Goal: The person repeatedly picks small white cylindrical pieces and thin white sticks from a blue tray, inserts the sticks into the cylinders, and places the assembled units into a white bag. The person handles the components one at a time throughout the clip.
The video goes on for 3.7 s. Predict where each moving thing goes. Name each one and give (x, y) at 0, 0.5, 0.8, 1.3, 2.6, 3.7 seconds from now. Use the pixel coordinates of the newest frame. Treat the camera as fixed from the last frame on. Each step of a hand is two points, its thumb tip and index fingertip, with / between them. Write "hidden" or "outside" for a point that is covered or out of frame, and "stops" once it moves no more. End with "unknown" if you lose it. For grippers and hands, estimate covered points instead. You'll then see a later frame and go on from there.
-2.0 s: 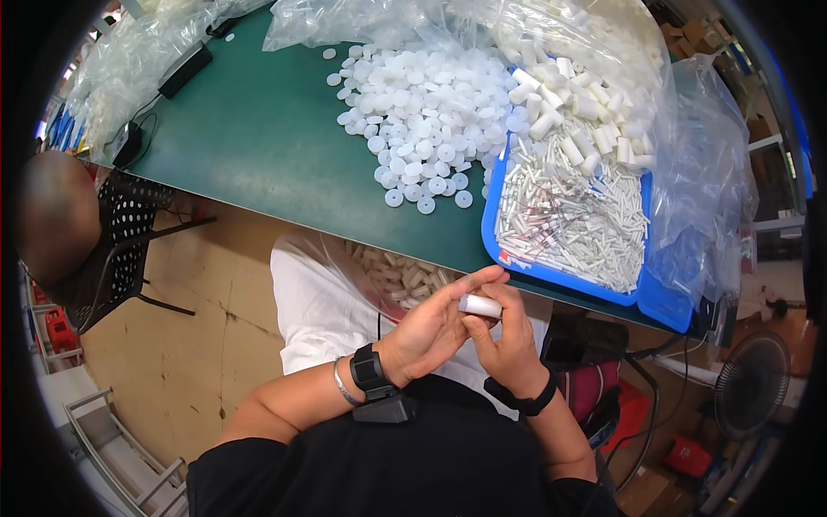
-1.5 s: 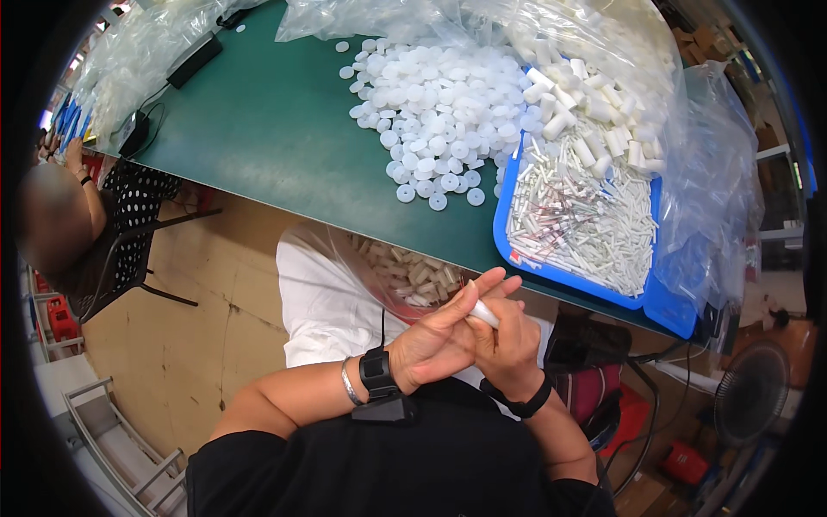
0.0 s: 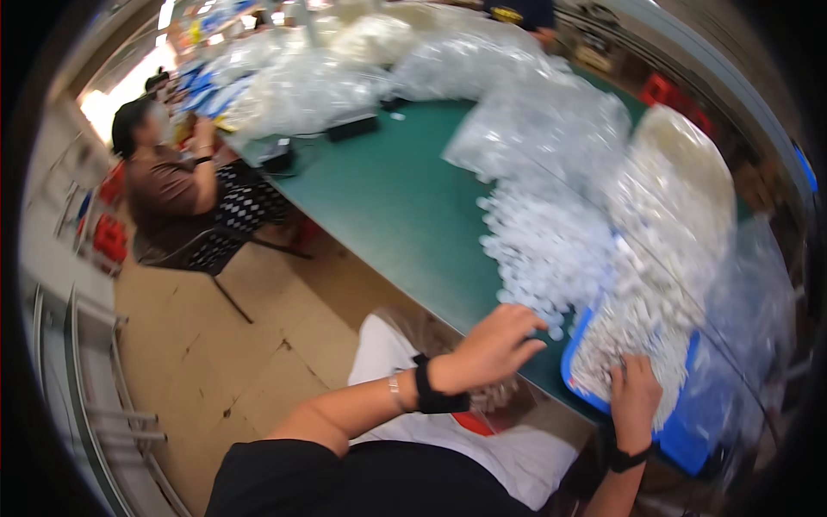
left hand: (538, 346)/(542, 331) (525, 341)/(532, 333) (531, 336)/(537, 330) (533, 372)/(549, 378) (534, 394)/(550, 399) (532, 376)/(543, 377)
right hand: (621, 369)/(627, 362) (647, 369)/(653, 357) (635, 386)/(644, 371) (559, 413)/(563, 413) (545, 410)/(548, 409) (571, 420)/(577, 409)

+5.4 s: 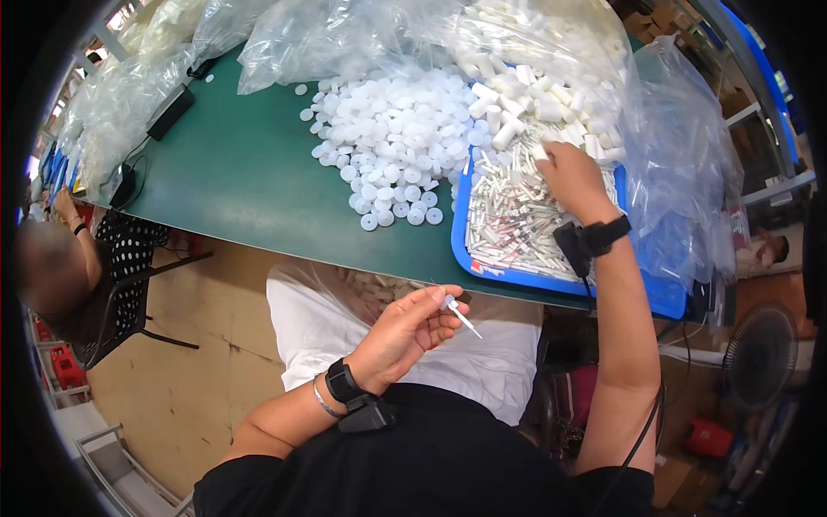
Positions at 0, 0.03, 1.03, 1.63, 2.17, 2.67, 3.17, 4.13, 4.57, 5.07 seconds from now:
translucent white disc: (447, 301) (447, 301) (458, 303) (443, 312) (441, 317) (432, 309) (419, 303) (426, 313) (429, 323) (432, 332)
thin white stick: (465, 321) (465, 320) (472, 327) (471, 349) (468, 345) (462, 333) hidden hidden hidden hidden
white plastic cylinder: (539, 153) (543, 154) (465, 320) (462, 330) (461, 335) (453, 325) (444, 308) (439, 319) (428, 328) (446, 332)
left hand: (434, 289)/(458, 292) (435, 289)/(459, 291) (449, 296)/(470, 298) (456, 316)/(463, 302) (451, 314)/(460, 320) (444, 303)/(447, 311) (442, 300)/(439, 298) (426, 295)/(459, 279) (429, 308)/(450, 278) (439, 310)/(466, 290)
right hand: (544, 161)/(549, 157) (547, 162)/(553, 156) (475, 328)/(471, 306) (547, 305)/(551, 287) (632, 261)/(639, 250) (642, 255)/(646, 249) (466, 336)/(477, 309) (429, 334)/(444, 307) (427, 336)/(440, 312) (439, 338)/(446, 321)

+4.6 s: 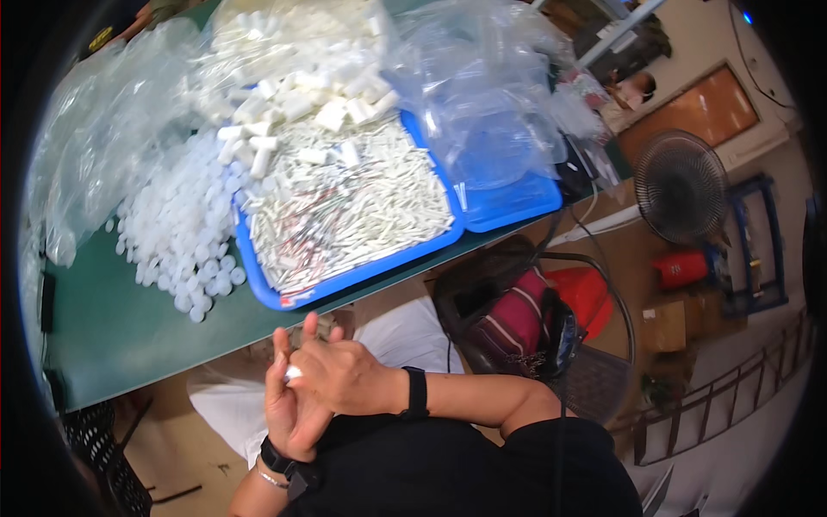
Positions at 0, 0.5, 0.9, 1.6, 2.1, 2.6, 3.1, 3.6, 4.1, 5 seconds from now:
translucent white disc: (298, 364) (310, 369) (304, 357) (315, 357) hidden hidden hidden hidden hidden hidden
white plastic cylinder: (293, 372) (321, 363) (317, 354) (328, 361) hidden hidden hidden hidden hidden hidden
thin white stick: hidden hidden hidden hidden hidden hidden (355, 206) (324, 321) (319, 332) (322, 332)
left hand: (283, 354)/(288, 317) (300, 348)/(319, 315) (284, 339)/(317, 312) (291, 340)/(328, 325) (287, 345)/(314, 345) (245, 297)/(235, 274) (233, 284)/(232, 264) (268, 327)/(278, 312) (259, 325)/(288, 326) (282, 329)/(298, 322)
right hand: (306, 376)/(299, 352) (319, 371)/(314, 353) (315, 365)/(308, 342) (324, 349)/(326, 373) (316, 359)/(312, 325) (337, 229)/(342, 224) (347, 222)/(354, 216) (329, 331)/(329, 324) (325, 340)/(331, 337) (330, 340)/(337, 334)

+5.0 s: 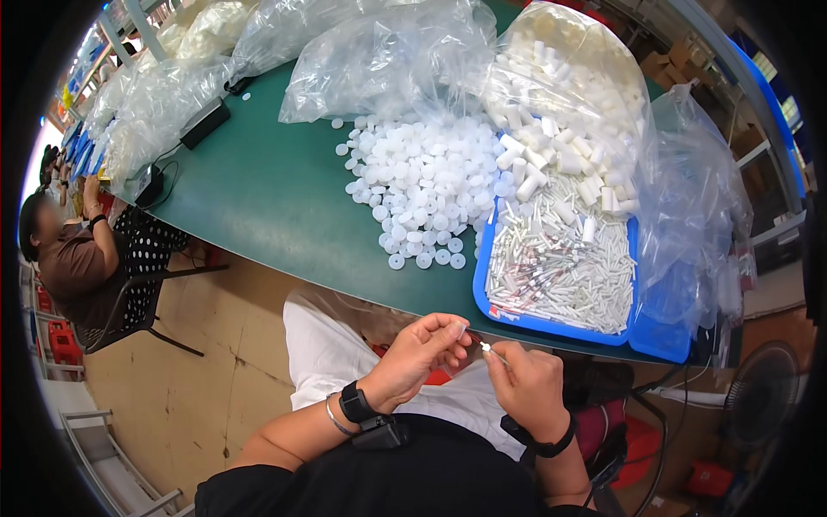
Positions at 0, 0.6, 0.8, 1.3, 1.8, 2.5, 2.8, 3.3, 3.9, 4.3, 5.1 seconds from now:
translucent white disc: (460, 328) (460, 330) (462, 331) (463, 331) (462, 332) (475, 343) (480, 341) (474, 335) (462, 306) (465, 310) (473, 319)
thin white stick: (487, 348) (483, 356) (491, 349) (494, 343) (494, 347) (481, 347) (485, 344) (481, 359) (484, 324) (484, 325) (501, 333)
left hand: (454, 325)/(465, 327) (451, 323)/(467, 325) (453, 322)/(468, 326) (456, 322)/(470, 326) (455, 322)/(470, 329) (468, 342)/(484, 341) (470, 337)/(484, 335) (460, 326)/(481, 328) (449, 301)/(469, 293) (454, 309)/(470, 298) (481, 324)/(498, 316)
right hand: (489, 358)/(497, 356) (486, 362)/(491, 359) (493, 357)/(499, 354) (496, 353)/(503, 355) (494, 357)/(502, 359) (485, 350)/(479, 364) (482, 355)/(485, 354) (573, 300)/(575, 299) (505, 345)/(512, 338) (502, 339)/(507, 332) (496, 337)/(499, 315)

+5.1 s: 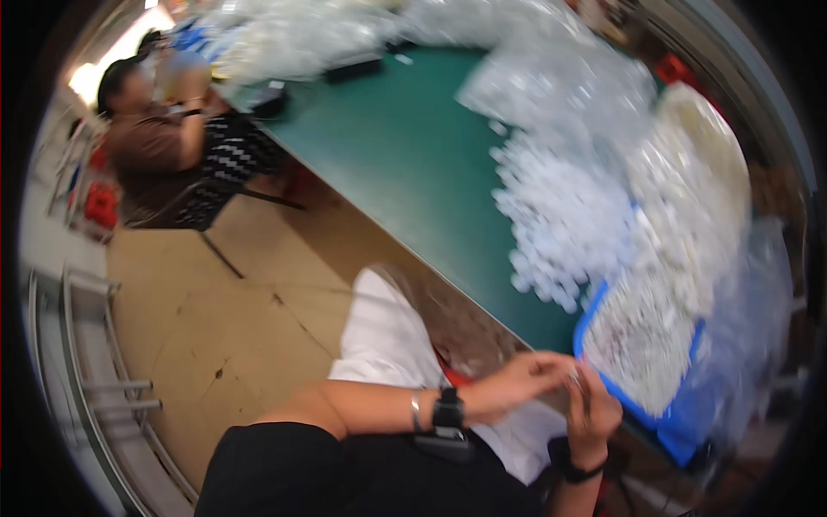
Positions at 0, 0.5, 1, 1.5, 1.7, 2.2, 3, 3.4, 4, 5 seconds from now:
translucent white disc: (557, 359) (559, 365) hidden hidden hidden hidden hidden hidden hidden (530, 358)
thin white stick: (575, 380) (568, 378) (568, 393) (579, 397) (572, 402) (587, 392) (573, 420) (570, 416) (573, 409) hidden
white plastic cylinder: (670, 316) (670, 316) (639, 343) (601, 371) (593, 384) (577, 387) (574, 399) (565, 397) (564, 397) (549, 368)
left hand: (564, 366)/(575, 364) (556, 359)/(566, 359) (563, 365)/(574, 372) (573, 364)/(591, 368) (571, 370)/(583, 376) (575, 368)/(585, 365) (579, 392)/(586, 384) (579, 392)/(577, 392) (575, 382)/(569, 394) (556, 365)/(557, 365)
right hand: (568, 382)/(581, 364) (576, 382)/(582, 372) (672, 311)/(682, 301) (599, 380)/(608, 373) (582, 388)/(593, 387) (577, 393)/(584, 389) (669, 390)/(669, 386) (688, 401)/(691, 399) (697, 389)/(702, 382) (572, 393)/(579, 372)

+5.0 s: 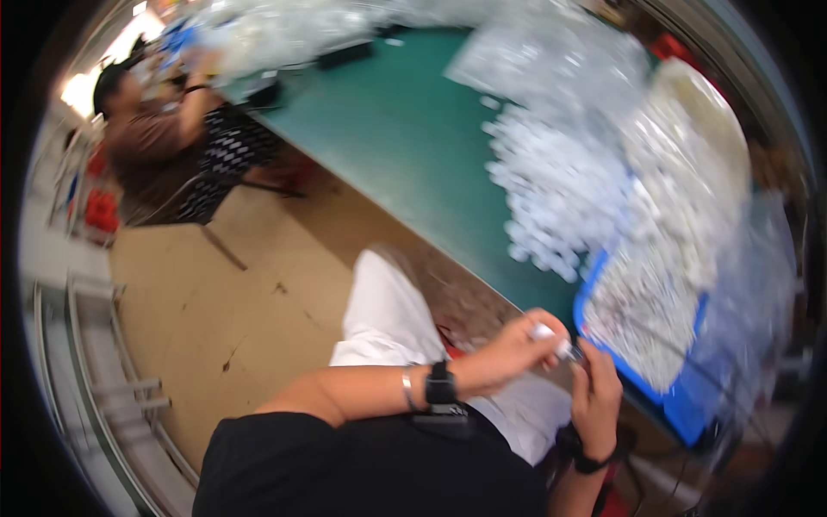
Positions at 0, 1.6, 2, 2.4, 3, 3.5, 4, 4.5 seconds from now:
translucent white disc: (535, 332) (531, 358) (526, 355) (521, 353) (516, 350) (501, 352) hidden hidden
white plastic cylinder: (554, 343) (541, 365) (528, 368) (518, 367) (518, 362) (502, 359) hidden hidden
clear plastic tube: (576, 355) hidden hidden hidden (523, 385) hidden hidden hidden
left hand: (561, 339)/(563, 339) (538, 344)/(564, 342) (525, 341)/(551, 345) (521, 342)/(546, 348) (510, 328)/(531, 342) (503, 332)/(526, 349) (486, 327)/(501, 342) (489, 320)/(495, 324)
right hand: (579, 369)/(585, 347) (531, 372)/(549, 357) (517, 370)/(532, 357) (509, 371)/(525, 358) (531, 352)/(509, 360) (514, 353)/(497, 355) (508, 331)/(508, 327) (471, 371)/(474, 368)

